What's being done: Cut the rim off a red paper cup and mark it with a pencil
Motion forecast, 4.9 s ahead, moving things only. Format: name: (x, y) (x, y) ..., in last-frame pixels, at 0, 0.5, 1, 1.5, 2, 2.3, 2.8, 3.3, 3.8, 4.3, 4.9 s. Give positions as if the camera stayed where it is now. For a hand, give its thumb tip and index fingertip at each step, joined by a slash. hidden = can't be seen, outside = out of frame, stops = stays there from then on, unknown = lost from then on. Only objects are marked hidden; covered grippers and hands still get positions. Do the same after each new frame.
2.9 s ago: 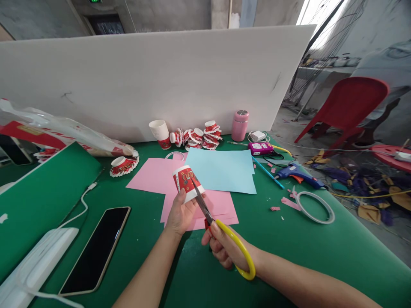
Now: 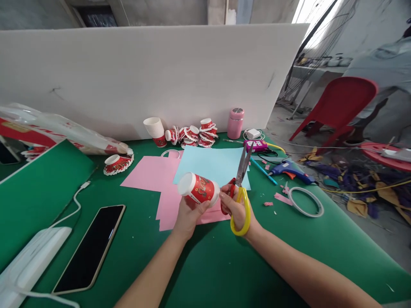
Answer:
red and white paper cup: (200, 189) (208, 188) (203, 198) (187, 191) stops
scissors with yellow and red handles: (238, 188) (238, 194) (230, 201) (220, 194) stops
left hand: (209, 201)/(205, 185) (211, 208)/(192, 181) (210, 207)/(201, 186) (198, 194)/(182, 182) (196, 194)/(180, 180) (197, 194)/(180, 180) (198, 195)/(185, 181) (195, 195)/(182, 179) (193, 192)/(179, 179) (192, 192)/(179, 180) (194, 193)/(183, 184)
right hand: (219, 191)/(223, 191) (223, 190)/(227, 191) (216, 200)/(221, 200) (216, 199)/(225, 197) (217, 200)/(225, 195) (217, 200)/(225, 195) (217, 199)/(226, 194) (218, 199)/(227, 195) (218, 199)/(226, 194) (215, 203)/(224, 197) (215, 202)/(225, 198)

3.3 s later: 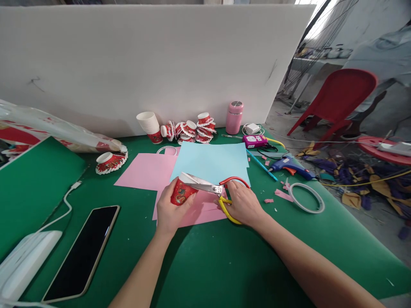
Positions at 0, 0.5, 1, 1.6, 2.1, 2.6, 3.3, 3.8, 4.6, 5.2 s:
left hand: (193, 194)/(179, 177) (190, 191)/(175, 177) (190, 191)/(176, 178) (192, 191)/(180, 182) (192, 191)/(183, 184) (191, 191)/(178, 181) (191, 191)/(177, 180) (190, 190)/(178, 181) (193, 190)/(183, 183) (187, 188)/(179, 180)
right hand: (217, 197)/(226, 193) (217, 197)/(225, 192) (214, 202)/(223, 195) (215, 201)/(224, 196) (213, 203)/(224, 198) (213, 202)/(223, 197) (211, 205)/(222, 199) (212, 201)/(222, 197) stops

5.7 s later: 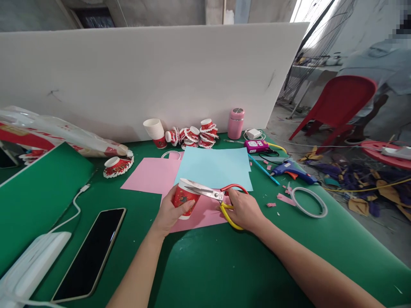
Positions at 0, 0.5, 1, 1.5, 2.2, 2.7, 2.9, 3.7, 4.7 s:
left hand: (195, 198)/(190, 186) (194, 201)/(190, 187) (192, 201)/(187, 185) (196, 202)/(191, 185) (188, 208)/(190, 193) (197, 200)/(195, 185) (199, 204)/(196, 189) (202, 209)/(195, 192) (203, 206)/(194, 189)
right hand: (218, 203)/(226, 199) (216, 207)/(226, 201) (216, 208)/(225, 204) (216, 210)/(224, 203) (215, 212)/(222, 206) (219, 204)/(227, 199) (221, 206)/(227, 201) (221, 213)/(226, 203) (221, 212)/(228, 204)

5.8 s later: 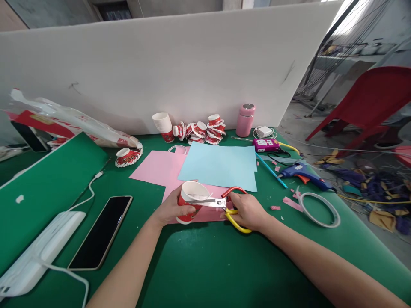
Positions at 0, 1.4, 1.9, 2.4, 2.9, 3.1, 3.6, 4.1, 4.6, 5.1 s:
left hand: (195, 208)/(198, 185) (204, 207)/(200, 189) (203, 205)/(198, 188) (205, 204)/(198, 187) (194, 212)/(199, 190) (199, 208)/(199, 190) (203, 208)/(199, 190) (204, 208)/(200, 191) stops

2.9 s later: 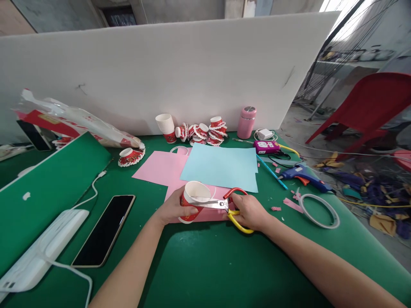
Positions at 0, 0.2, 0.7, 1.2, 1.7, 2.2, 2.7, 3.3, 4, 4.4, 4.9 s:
left hand: (197, 211)/(201, 189) (202, 207)/(201, 190) (206, 208)/(201, 190) (207, 207)/(202, 190) (206, 204)/(200, 188) (208, 205)/(201, 188) (199, 205)/(198, 185) (200, 207)/(197, 186) (203, 209)/(200, 189) (205, 209)/(201, 188) (207, 208)/(201, 189)

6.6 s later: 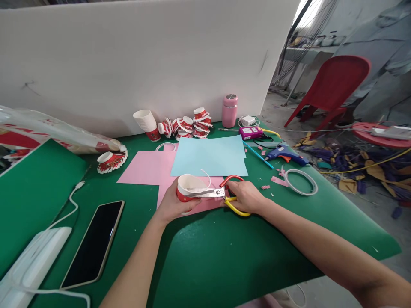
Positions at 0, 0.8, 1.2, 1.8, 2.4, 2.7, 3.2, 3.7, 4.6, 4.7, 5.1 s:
left hand: (202, 199)/(194, 183) (204, 198)/(194, 182) (205, 198)/(194, 181) (200, 203)/(191, 175) (203, 202)/(196, 186) stops

